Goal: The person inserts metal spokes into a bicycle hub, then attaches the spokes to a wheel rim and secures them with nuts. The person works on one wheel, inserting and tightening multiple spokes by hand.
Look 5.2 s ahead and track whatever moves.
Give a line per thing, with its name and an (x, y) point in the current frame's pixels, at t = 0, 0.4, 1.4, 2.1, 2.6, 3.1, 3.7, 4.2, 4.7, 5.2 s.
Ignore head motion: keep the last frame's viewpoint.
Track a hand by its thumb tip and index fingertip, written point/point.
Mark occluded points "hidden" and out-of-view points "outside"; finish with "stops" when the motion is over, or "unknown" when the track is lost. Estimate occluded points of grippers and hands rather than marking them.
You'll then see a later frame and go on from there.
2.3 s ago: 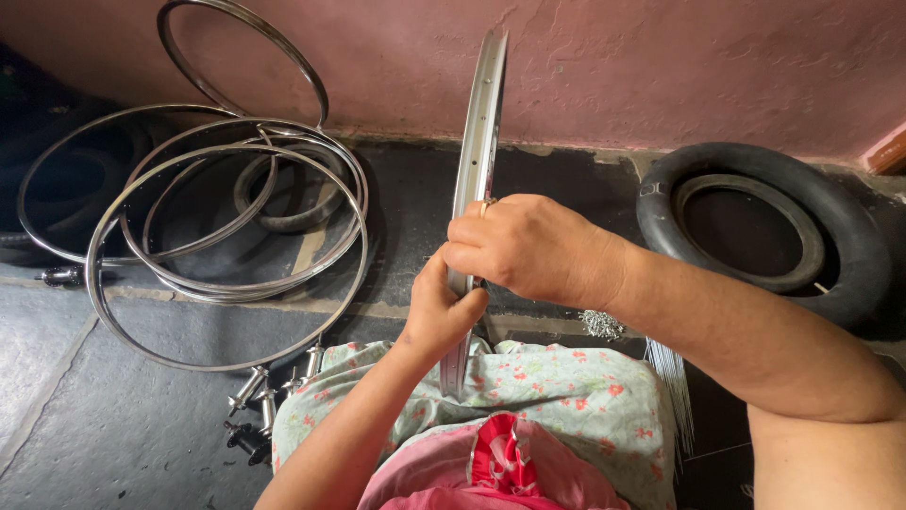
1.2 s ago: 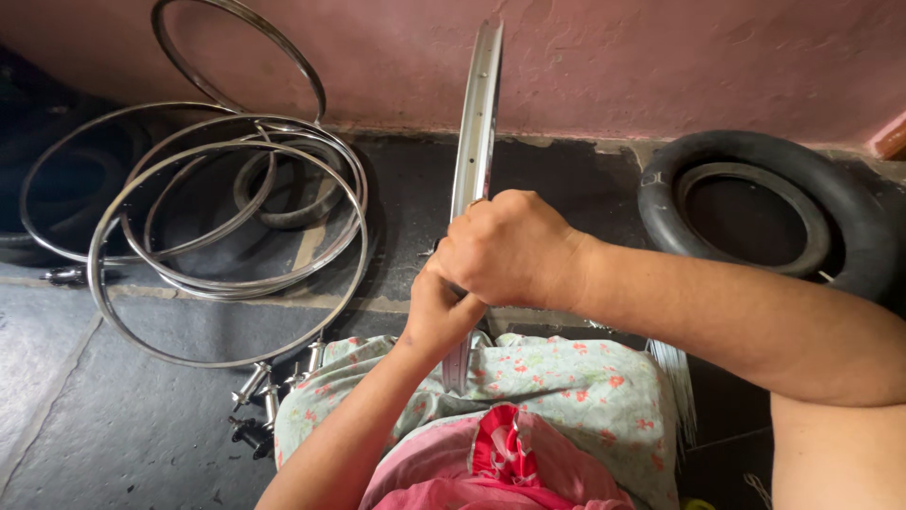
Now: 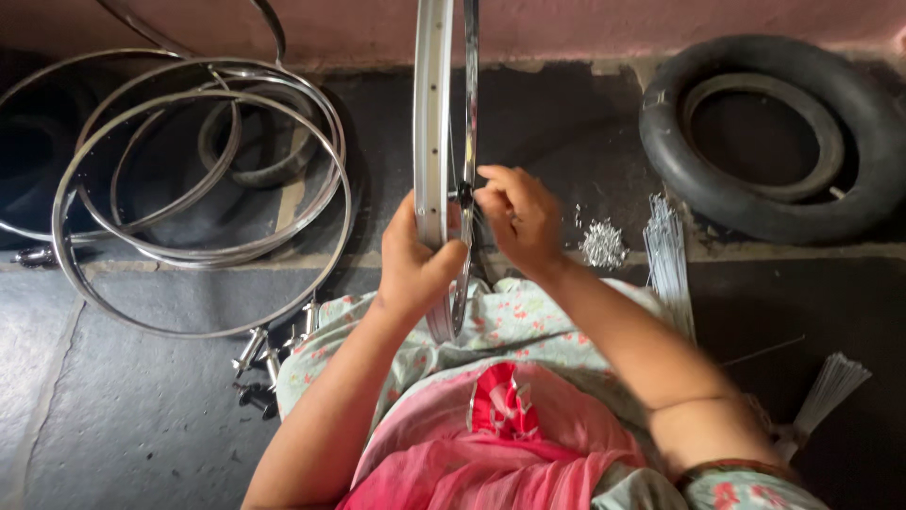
silver bicycle wheel rim: (436, 156) (439, 166) (442, 141) (443, 144) (453, 155) (460, 158) (454, 148) (433, 144) (417, 138) (417, 128)
black bicycle hub: (463, 194) (465, 194) (481, 146) (475, 165) (490, 161) (496, 168) (489, 177) (469, 161) (459, 151) (447, 158)
thin metal spoke: hidden hidden (493, 226) (497, 212) (477, 186) hidden hidden hidden hidden hidden
left hand: (454, 240)/(444, 202) (455, 239)/(450, 202) (458, 247)/(453, 227) (463, 198)/(436, 192) (477, 251)/(447, 246) (485, 255)/(456, 247) (474, 269)/(473, 236) (455, 280)/(452, 242) (448, 274)/(444, 244) (441, 262)/(438, 233)
right hand: (479, 195)/(480, 183) (461, 214)/(470, 220) (486, 200)/(483, 187) (494, 187)/(488, 189) (487, 181)/(483, 183) (485, 183)/(479, 190) (519, 222)/(515, 220) (588, 226)/(588, 209) (575, 225)/(578, 225) (583, 227)/(581, 226)

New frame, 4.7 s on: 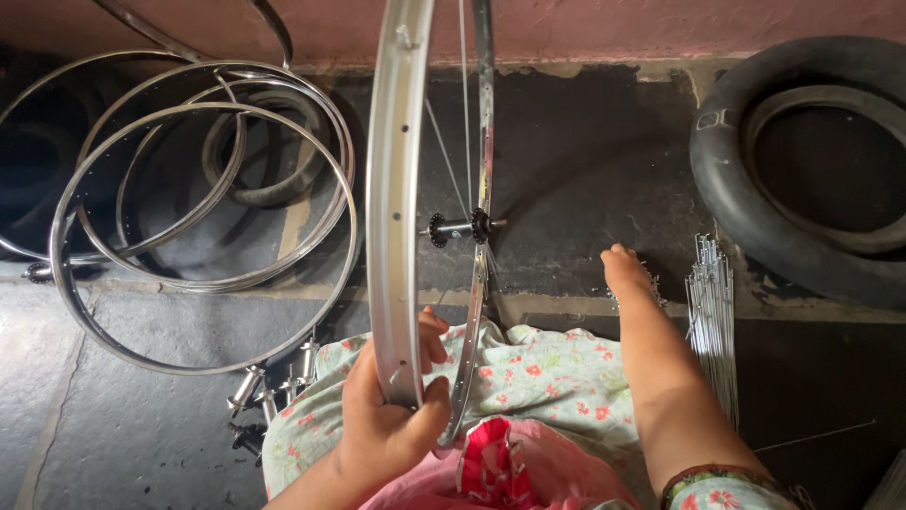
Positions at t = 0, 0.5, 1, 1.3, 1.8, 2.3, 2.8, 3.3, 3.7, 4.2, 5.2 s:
silver bicycle wheel rim: (408, 213) (408, 199) (411, 200) (415, 201) (433, 211) (436, 209) (441, 208) (445, 200) (449, 205) (444, 219) (457, 212)
black bicycle hub: (460, 228) (445, 234) (455, 234) (456, 233) (467, 240) (408, 251) (406, 260) (405, 259) (403, 258) (410, 259) (416, 249)
left hand: (438, 385)/(434, 353) (434, 361)/(431, 329) (439, 361)/(436, 331) (439, 363)/(435, 332) (457, 331)/(450, 293) (464, 314)/(449, 254) (483, 319)/(458, 271) (482, 324)/(460, 282) (490, 327)/(469, 300) (478, 330)/(465, 300) (483, 333)/(468, 305)
right hand: (607, 253)/(610, 252) (616, 257)/(615, 254) (624, 262)/(622, 260) (622, 251)/(622, 250) (583, 225)/(573, 227) (439, 355)/(412, 358) (436, 362)/(435, 358) (426, 395)/(430, 377) (425, 345)/(437, 339) (437, 383)/(450, 370) (435, 364)/(441, 353)

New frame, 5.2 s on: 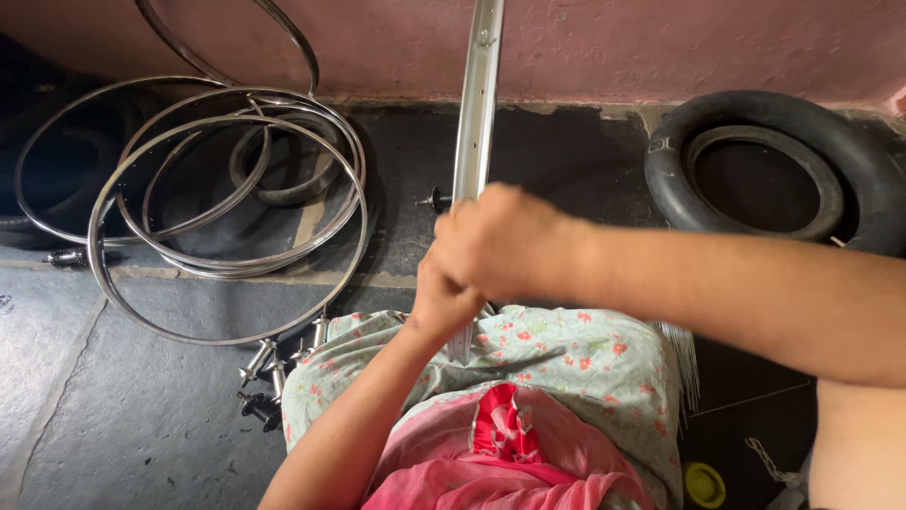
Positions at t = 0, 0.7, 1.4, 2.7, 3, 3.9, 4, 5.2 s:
silver bicycle wheel rim: (471, 170) (457, 181) (467, 157) (470, 194) (471, 193) (477, 195) (475, 191) (473, 158)
black bicycle hub: (439, 200) (484, 199) (493, 178) (497, 200) (495, 203) (498, 211) (495, 213) (494, 180)
thin metal spoke: hidden hidden (504, 206) (490, 220) hidden hidden hidden hidden
left hand: (489, 269)/(477, 247) (470, 278)/(472, 248) (480, 199)/(475, 167) (479, 285)/(467, 261) (480, 284)/(468, 262) (485, 284)/(470, 242) (488, 285)/(485, 254) (476, 279)/(482, 231)
right hand: (461, 259)/(465, 251) (513, 180)/(529, 198) (506, 219)/(511, 224) (501, 217)/(493, 222) (486, 215)/(476, 221) (486, 225)/(476, 234) (485, 225)/(475, 238) (599, 263)/(601, 268)

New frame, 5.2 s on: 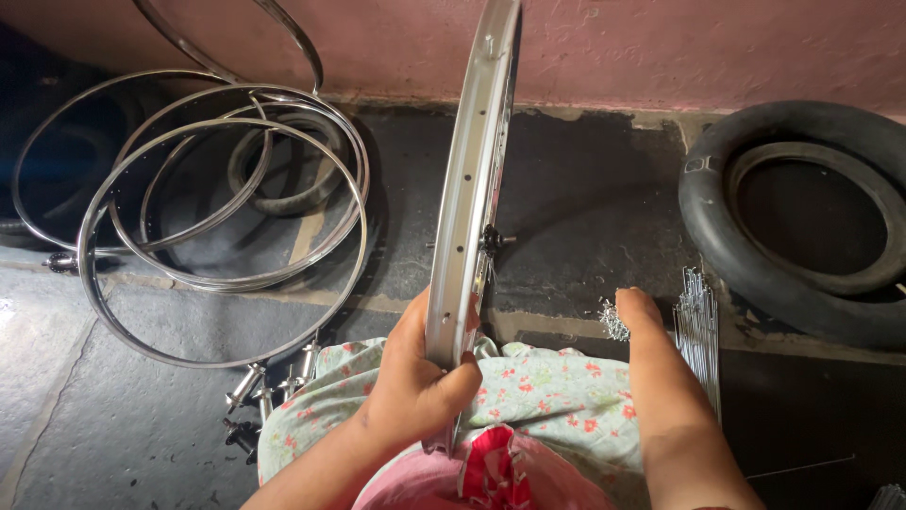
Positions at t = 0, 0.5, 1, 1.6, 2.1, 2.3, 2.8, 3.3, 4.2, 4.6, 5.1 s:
silver bicycle wheel rim: (464, 213) (470, 225) (469, 241) (476, 226) (480, 229) (484, 222) (498, 228) (487, 232) (440, 245) (451, 245) (458, 182)
black bicycle hub: (488, 239) (484, 256) (438, 270) (435, 273) (442, 270) (438, 275) (449, 274) (445, 276) (466, 268) (477, 265) (495, 205)
left hand: (461, 359)/(472, 301) (471, 347)/(473, 303) (479, 343)/(476, 295) (496, 340)/(486, 312) (492, 349)/(489, 324) (486, 353)/(483, 311) (495, 362)/(490, 330) (493, 365)/(488, 321) (450, 340)/(450, 306) (455, 345)/(458, 299) (470, 266)/(429, 214)
right hand: (619, 290)/(622, 294) (593, 271)/(616, 258) (495, 340)/(478, 341) (445, 370)/(434, 361) (444, 366)/(445, 368) (470, 368)/(449, 366) (474, 387)/(463, 379) (462, 384)/(476, 391) (478, 272)/(488, 276) (480, 244)/(493, 258) (507, 250)/(506, 246)

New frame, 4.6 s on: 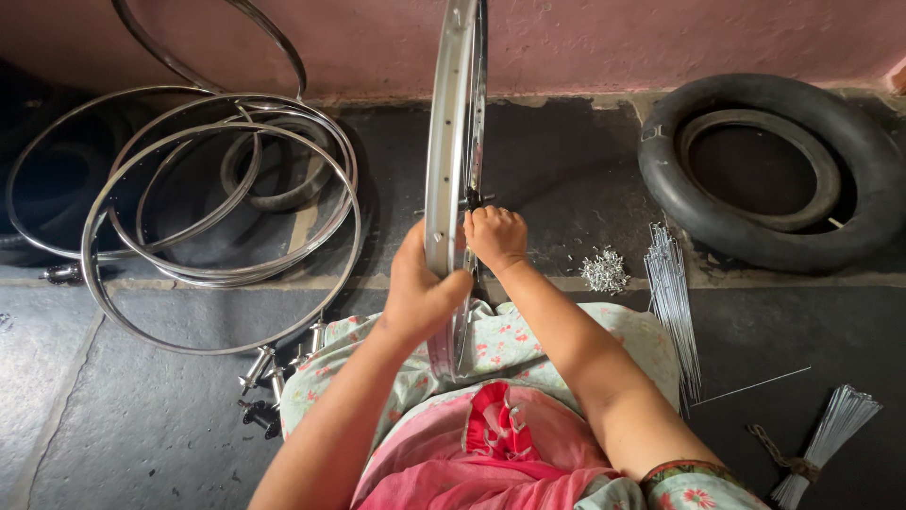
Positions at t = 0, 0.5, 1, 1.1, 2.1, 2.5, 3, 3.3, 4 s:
silver bicycle wheel rim: (447, 184) (448, 135) (448, 153) (442, 170) (458, 192) (452, 191) (455, 186) (438, 192) (428, 180)
black bicycle hub: (471, 200) (481, 152) (481, 175) (475, 195) (480, 202) (477, 208) (479, 202) (470, 192) (465, 175)
thin metal spoke: hidden (501, 231) (494, 211) (491, 216) hidden hidden hidden hidden hidden
left hand: (458, 271)/(457, 233) (464, 211)/(426, 165) (458, 248)/(448, 234) (460, 267)/(449, 252) (494, 320)/(465, 243) (491, 316)/(459, 241) (476, 278)/(475, 232) (461, 283)/(457, 242) (447, 270)/(448, 227)
right hand: (468, 212)/(480, 224) (493, 218)/(491, 215) (499, 231)/(492, 232) (503, 225)/(494, 230) (477, 209)/(481, 238) (472, 216)/(463, 226) (498, 240)/(500, 238) (602, 263)/(596, 246) (568, 265)/(563, 264)

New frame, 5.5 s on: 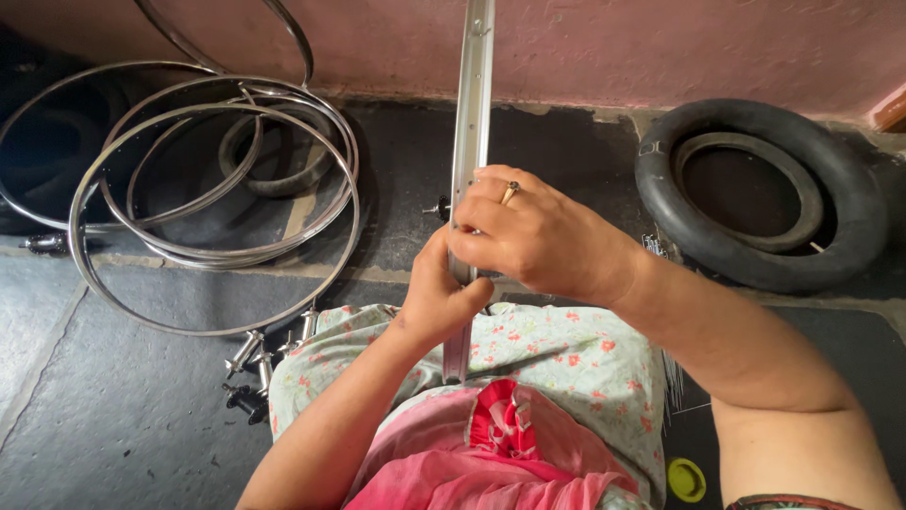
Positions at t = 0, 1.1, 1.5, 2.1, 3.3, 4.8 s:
silver bicycle wheel rim: (467, 170) (485, 171) (470, 177) (449, 185) (452, 139) (460, 184)
black bicycle hub: (443, 208) (456, 209) (465, 207) (480, 203) (484, 150) (492, 202)
left hand: (481, 278)/(479, 238) (492, 284)/(491, 243) (476, 283)/(476, 242) (460, 278)/(462, 247) (455, 265)/(454, 232) (471, 296)/(442, 247)
right hand: (474, 249)/(460, 242) (479, 264)/(493, 263) (483, 243)/(505, 229) (467, 217)/(479, 229) (498, 250)/(491, 244) (472, 229)/(461, 234)

